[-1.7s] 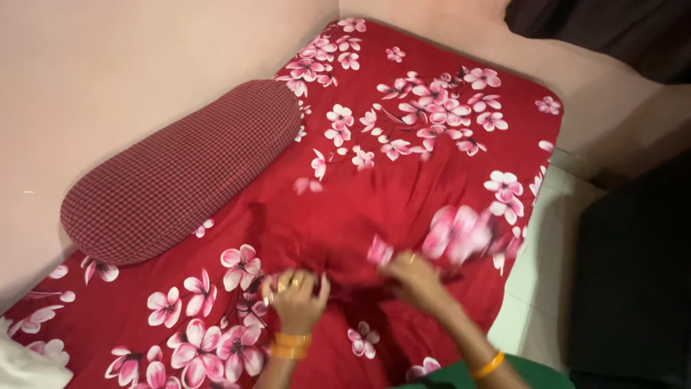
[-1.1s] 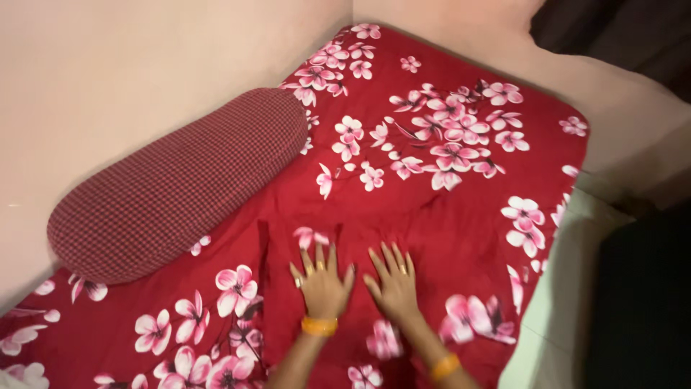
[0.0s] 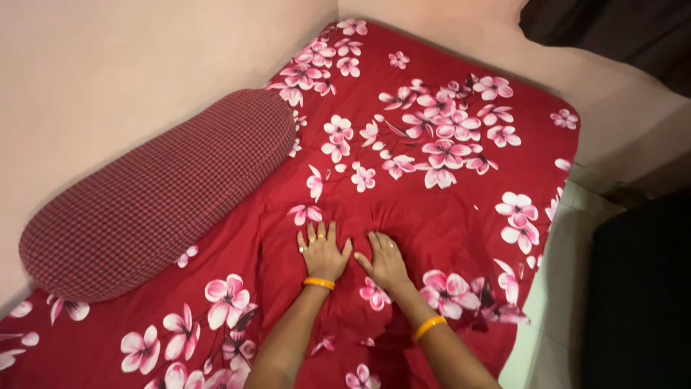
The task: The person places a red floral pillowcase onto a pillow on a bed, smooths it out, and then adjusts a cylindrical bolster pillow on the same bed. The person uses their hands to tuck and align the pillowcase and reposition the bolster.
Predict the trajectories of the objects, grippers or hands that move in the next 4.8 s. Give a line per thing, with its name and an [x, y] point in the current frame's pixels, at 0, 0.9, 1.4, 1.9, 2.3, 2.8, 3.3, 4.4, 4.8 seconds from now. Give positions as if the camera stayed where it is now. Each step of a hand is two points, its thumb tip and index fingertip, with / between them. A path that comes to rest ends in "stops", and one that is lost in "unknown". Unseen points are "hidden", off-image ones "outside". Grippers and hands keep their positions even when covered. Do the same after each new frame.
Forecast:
pillow in a red floral pillowcase: [374, 266] [374, 280] [382, 313] [379, 330] [388, 326] [374, 301] [380, 307] [376, 293] [375, 289]
left hand: [349, 238]/[331, 219] [353, 256]/[335, 248] [385, 373]/[373, 375] [305, 320]/[308, 280] [289, 330]/[297, 299] [322, 307]/[311, 256] [385, 322]/[380, 266] [397, 284]/[378, 244] [397, 284]/[379, 244]
right hand: [356, 255]/[371, 231] [364, 281]/[377, 262] [402, 325]/[394, 286] [399, 334]/[403, 287] [430, 318]/[435, 278] [383, 318]/[382, 274] [431, 291]/[454, 267] [432, 261]/[448, 244] [431, 262]/[446, 244]

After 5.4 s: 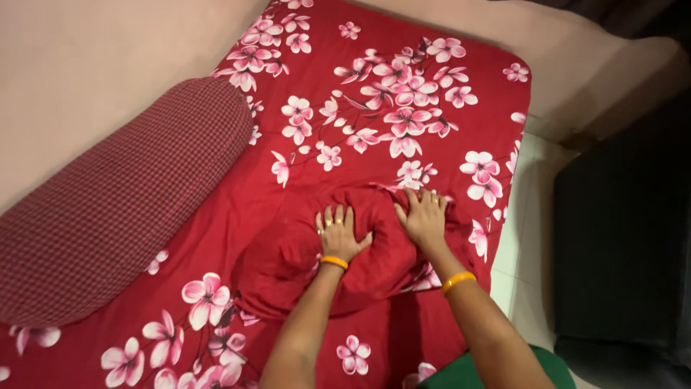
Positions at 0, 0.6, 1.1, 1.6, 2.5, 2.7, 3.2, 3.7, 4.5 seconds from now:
pillow in a red floral pillowcase: [348, 251] [346, 269] [346, 267] [351, 240] [345, 290] [349, 283] [319, 233] [330, 261] [336, 247]
left hand: [370, 234]/[348, 207] [341, 263]/[324, 241] [298, 278]/[278, 257] [272, 200]/[258, 197] [283, 343]/[269, 318] [262, 313]/[251, 291] [241, 327]/[228, 317] [289, 260]/[269, 231] [335, 258]/[310, 216]
right hand: [396, 208]/[408, 190] [409, 255]/[416, 232] [322, 294]/[325, 242] [305, 238]/[310, 195] [385, 283]/[389, 243] [386, 253]/[385, 239] [423, 236]/[422, 229] [363, 239]/[362, 217] [339, 265]/[335, 213]

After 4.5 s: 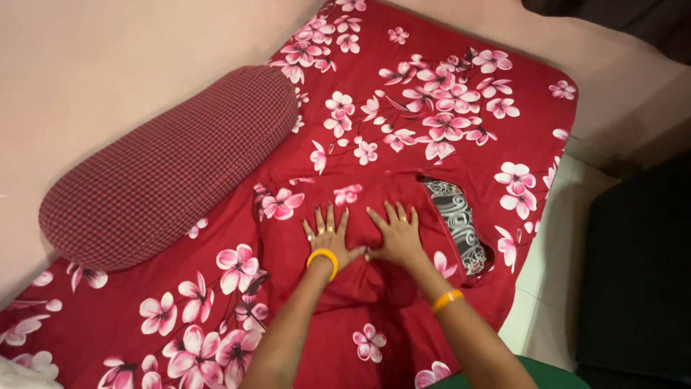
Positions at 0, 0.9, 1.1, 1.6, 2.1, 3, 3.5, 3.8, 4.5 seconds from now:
pillow in a red floral pillowcase: [367, 240] [366, 257] [370, 250] [368, 261] [364, 251] [370, 254] [369, 256] [370, 254] [364, 257]
left hand: [364, 252]/[344, 209] [364, 294]/[347, 249] [367, 265]/[347, 226] [359, 279]/[348, 251] [398, 273]/[389, 256] [442, 246]/[431, 222] [436, 256]/[435, 237] [441, 245]/[433, 226] [464, 209]/[452, 197]
right hand: [368, 259]/[370, 208] [377, 295]/[379, 260] [373, 263]/[375, 228] [380, 284]/[378, 259] [448, 251]/[450, 239] [475, 238]/[494, 225] [505, 205]/[497, 204] [438, 257]/[438, 250] [469, 267]/[479, 261]

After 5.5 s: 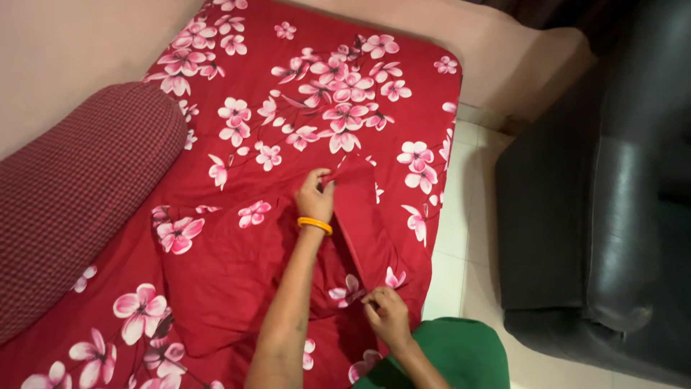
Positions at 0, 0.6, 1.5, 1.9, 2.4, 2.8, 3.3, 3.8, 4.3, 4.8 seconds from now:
pillow in a red floral pillowcase: [281, 259] [275, 256] [278, 262] [291, 227] [263, 278] [278, 274] [273, 284] [269, 270] [273, 270] [277, 249]
left hand: [334, 184]/[326, 171] [259, 256]/[231, 232] [216, 263]/[184, 275] [271, 289]/[259, 279] [265, 209]/[243, 176] [258, 224]/[245, 196] [255, 276]/[234, 244] [242, 267]/[231, 244] [223, 279]/[201, 273] [257, 279]/[239, 265]
right hand: [369, 305]/[368, 301] [375, 243]/[378, 235] [340, 234]/[359, 212] [293, 214]/[304, 173] [258, 276]/[256, 252] [278, 257]/[276, 242] [271, 311]/[275, 268] [267, 300]/[254, 284] [283, 276]/[277, 261] [349, 259]/[355, 242]

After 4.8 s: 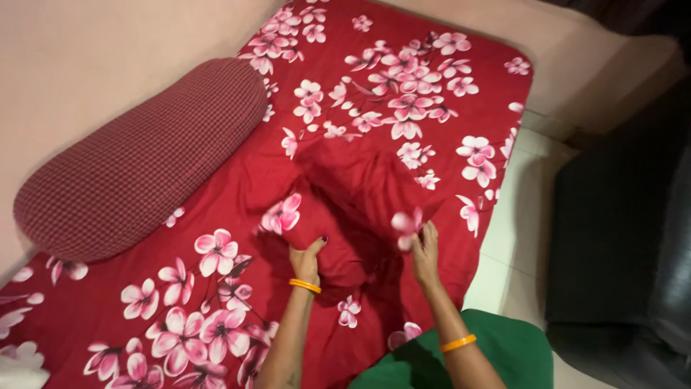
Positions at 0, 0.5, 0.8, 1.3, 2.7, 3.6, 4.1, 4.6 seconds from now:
pillow in a red floral pillowcase: [348, 211] [335, 197] [350, 225] [356, 227] [315, 180] [327, 184] [336, 221] [333, 228]
left hand: [324, 237]/[307, 224] [366, 214]/[364, 181] [392, 261]/[384, 226] [356, 211]/[336, 183] [252, 135]/[255, 116] [244, 194]/[243, 159] [288, 239]/[261, 248] [265, 210]/[237, 208]
right hand: [411, 231]/[417, 216] [362, 266]/[362, 266] [408, 199]/[412, 190] [360, 196]/[370, 169] [414, 229]/[418, 218] [416, 225]/[411, 204] [413, 233]/[432, 218] [423, 221]/[433, 205]

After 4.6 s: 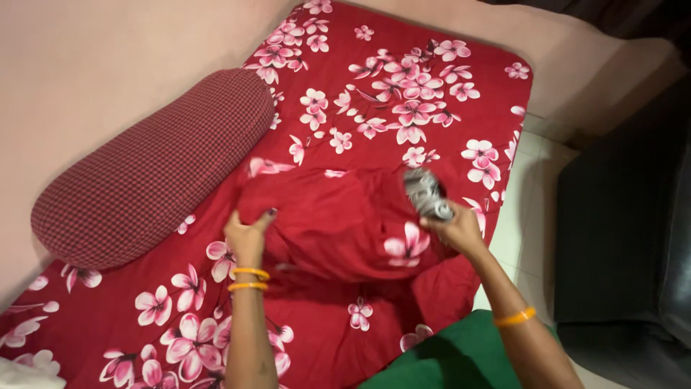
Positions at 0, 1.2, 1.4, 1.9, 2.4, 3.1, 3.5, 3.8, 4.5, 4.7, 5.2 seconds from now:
pillow in a red floral pillowcase: [340, 225] [331, 250] [333, 241] [350, 163] [394, 158] [398, 164] [397, 165] [407, 169] [397, 170] [404, 175] [409, 174]
left hand: [274, 208]/[246, 207] [391, 180]/[388, 181] [383, 154]/[382, 155] [229, 42]/[231, 33] [300, 128]/[301, 122] [313, 112]/[316, 104] [309, 99]/[311, 87] [315, 113]/[314, 105] [313, 142]/[319, 148] [332, 187]/[321, 160] [327, 166]/[334, 160]
right hand: [429, 217]/[438, 201] [413, 305]/[419, 297] [423, 286]/[422, 286] [490, 121]/[484, 117] [493, 126]/[488, 122] [513, 92]/[493, 84] [490, 151]/[491, 143] [551, 136]/[535, 130] [481, 169]/[473, 162] [486, 166]/[487, 158] [535, 107]/[528, 97]

